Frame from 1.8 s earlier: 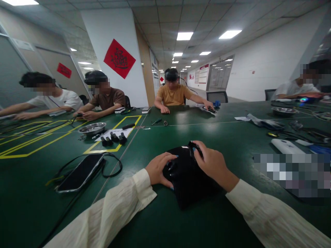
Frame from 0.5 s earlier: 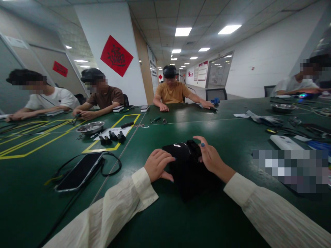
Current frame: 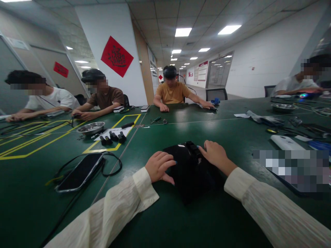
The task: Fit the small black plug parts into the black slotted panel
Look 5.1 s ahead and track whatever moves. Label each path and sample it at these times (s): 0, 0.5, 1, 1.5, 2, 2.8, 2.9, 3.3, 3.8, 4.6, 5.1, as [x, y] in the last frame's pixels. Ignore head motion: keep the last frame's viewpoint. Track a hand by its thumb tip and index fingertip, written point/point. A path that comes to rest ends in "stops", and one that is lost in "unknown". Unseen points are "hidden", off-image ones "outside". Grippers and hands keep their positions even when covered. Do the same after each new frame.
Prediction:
black slotted panel: [190, 173] [192, 174] [191, 173] [191, 173] [189, 173] [194, 160] [191, 157] [186, 158] [179, 161] stops
small black plug block: [193, 150] [190, 150] [190, 150] [190, 150] [188, 148] [201, 147] [201, 148] hidden hidden hidden [191, 160]
left hand: [178, 184]/[176, 164] [175, 185]/[177, 164] [176, 173]/[177, 167] [176, 186]/[176, 174] [175, 177]/[173, 177] [161, 158]/[162, 161] [160, 155]/[161, 159] [170, 160]/[170, 162] [168, 159]/[169, 161] stops
right hand: [199, 147]/[205, 149] [201, 147]/[205, 153] [190, 156]/[192, 163] [175, 175]/[179, 179] [184, 161]/[184, 156] [205, 141]/[201, 134] [203, 143]/[199, 137] [194, 155]/[191, 149] [190, 155]/[185, 148] stops

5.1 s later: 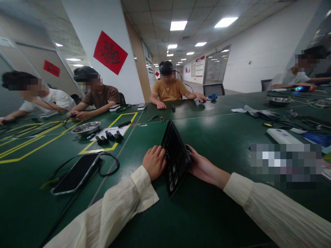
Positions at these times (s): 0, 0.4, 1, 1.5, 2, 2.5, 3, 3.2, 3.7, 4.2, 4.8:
black slotted panel: [176, 158] [176, 159] [175, 158] [175, 158] [175, 159] [173, 160] [173, 161] stops
left hand: [166, 158]/[166, 157] [166, 160]/[166, 159] [166, 154]/[164, 163] [167, 155]/[166, 159] [167, 155]/[164, 162] [166, 155]/[164, 160] [166, 157]/[164, 162] [167, 157]/[164, 163] [167, 159]/[163, 167] [167, 158]/[164, 166] [166, 158]/[164, 164]

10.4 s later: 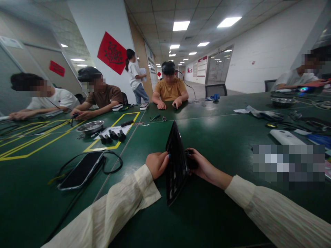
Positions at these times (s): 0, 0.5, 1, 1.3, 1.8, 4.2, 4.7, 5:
small black plug block: [191, 161] [191, 161] [191, 161] [191, 161] [191, 161] [196, 149] [185, 148] [182, 147]
right hand: [188, 156]/[186, 151] [188, 156]/[186, 151] [189, 156]/[187, 151] [188, 156]/[186, 151] [189, 156]/[186, 151] [190, 159]/[190, 139] [182, 159]/[179, 139] [180, 156]/[182, 131]

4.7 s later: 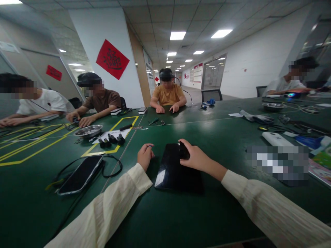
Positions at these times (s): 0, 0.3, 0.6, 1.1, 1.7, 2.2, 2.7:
black slotted panel: [178, 169] [177, 167] [176, 165] [179, 160] [189, 147] [217, 137] [236, 137]
small black plug block: [184, 150] [181, 149] [179, 149] [181, 145] [189, 138] [218, 129] [237, 127]
right hand: [181, 161]/[178, 142] [179, 158]/[181, 134] [167, 198]/[157, 172] [171, 187]/[161, 175] [177, 164]/[172, 154] [205, 143]/[201, 139] [224, 140]/[220, 136]

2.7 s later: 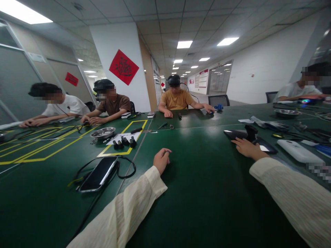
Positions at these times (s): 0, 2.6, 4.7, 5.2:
small black plug block: [251, 132] hidden [182, 180] [182, 180]

